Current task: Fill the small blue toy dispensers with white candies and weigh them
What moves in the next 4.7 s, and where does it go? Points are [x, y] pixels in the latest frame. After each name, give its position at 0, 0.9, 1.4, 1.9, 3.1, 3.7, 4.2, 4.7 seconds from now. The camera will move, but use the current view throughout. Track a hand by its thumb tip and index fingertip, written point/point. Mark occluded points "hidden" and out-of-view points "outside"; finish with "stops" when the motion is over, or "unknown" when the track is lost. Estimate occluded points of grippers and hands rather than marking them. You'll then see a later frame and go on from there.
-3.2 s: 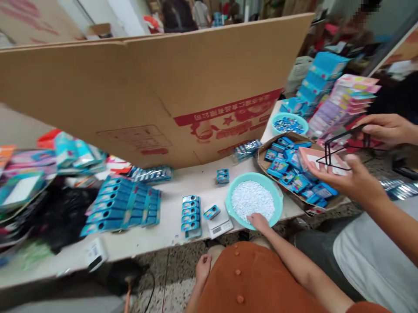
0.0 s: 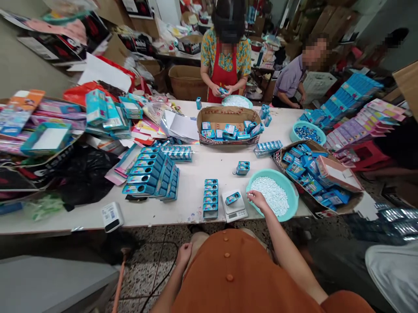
right hand: [248, 196]/[247, 194] [256, 195]/[254, 192] [251, 193]/[249, 192] [252, 188]/[248, 187] [256, 188]/[254, 190] [251, 189]/[250, 191] [245, 192]/[243, 191] [240, 195]/[237, 194]

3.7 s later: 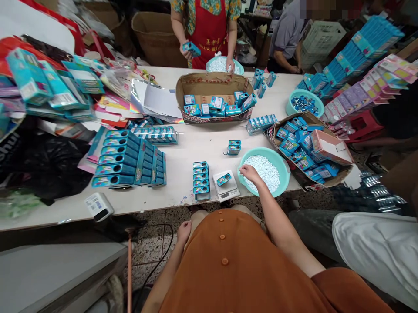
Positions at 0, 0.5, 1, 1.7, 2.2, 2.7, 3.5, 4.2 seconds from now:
right hand: [241, 170]/[240, 173] [235, 174]/[233, 173] [230, 177]/[227, 176] [229, 178]/[226, 177] [230, 178]/[223, 178] [230, 177]/[225, 177] [230, 177]/[225, 174] [238, 172]/[237, 170]

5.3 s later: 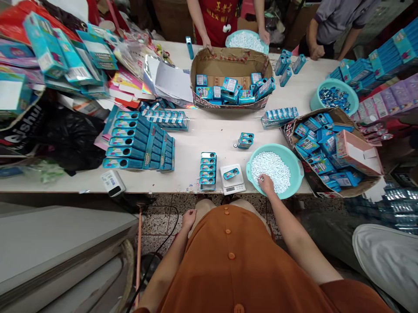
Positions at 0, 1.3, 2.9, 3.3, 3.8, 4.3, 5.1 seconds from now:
right hand: [259, 179]/[259, 179] [263, 176]/[263, 177] [257, 181]/[256, 180] [259, 181]/[258, 180] [247, 172]/[246, 171] [238, 171]/[235, 171] [235, 171]/[233, 170]

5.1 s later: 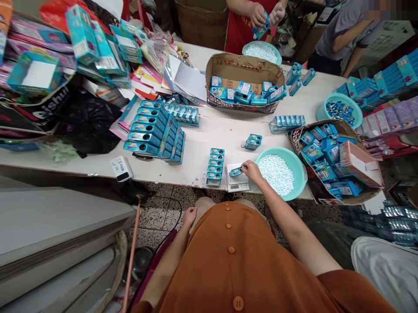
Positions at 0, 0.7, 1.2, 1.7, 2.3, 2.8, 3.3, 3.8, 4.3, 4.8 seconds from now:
small blue toy dispenser: [236, 171] [236, 171] [236, 171] [236, 171] [237, 171] [249, 170] [259, 169] [259, 172] [260, 175] [260, 171]
right hand: [243, 168]/[241, 167] [243, 168]/[241, 167] [251, 164]/[250, 163] [267, 172]/[270, 168] [262, 181]/[260, 177] [271, 181]/[268, 181] [278, 177]/[273, 178] [365, 134]/[346, 139] [331, 187]/[319, 181] [324, 201]/[309, 199]

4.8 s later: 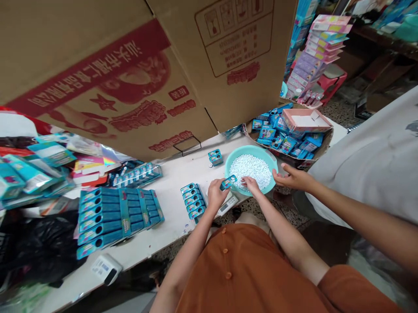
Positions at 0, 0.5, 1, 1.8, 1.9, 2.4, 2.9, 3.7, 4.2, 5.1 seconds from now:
small blue toy dispenser: [228, 183] [213, 187] [216, 191] [215, 191] [215, 191] [215, 191] [214, 192] [210, 220] [212, 224] [213, 216]
left hand: [229, 187]/[226, 180] [218, 191]/[212, 185] [217, 195]/[214, 190] [209, 213]/[202, 205] [208, 214]/[202, 206] [203, 215]/[196, 208] [197, 228]/[187, 223] [197, 238]/[192, 232] [194, 222]/[197, 218] [196, 222]/[197, 217]
right hand: [287, 176]/[275, 183] [292, 175]/[280, 183] [290, 177]/[279, 185] [299, 168]/[293, 173] [291, 178]/[286, 184] [289, 181]/[282, 188] [292, 186]/[276, 185] [211, 223]/[202, 220] [210, 226]/[201, 220] [208, 223]/[200, 217]

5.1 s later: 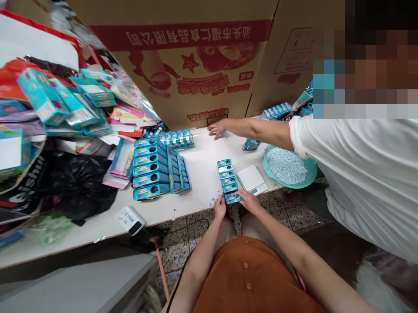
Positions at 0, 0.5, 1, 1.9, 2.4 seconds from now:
small blue toy dispenser: [233, 198] [231, 197] [233, 197] [232, 204] [215, 194]
display tray of blue dispensers: [229, 181] [229, 181] [228, 178] [223, 186] [209, 176]
right hand: [241, 201]/[234, 193] [236, 199]/[239, 191] [240, 179]/[238, 178] [217, 165]/[219, 166] [210, 163]/[214, 160]

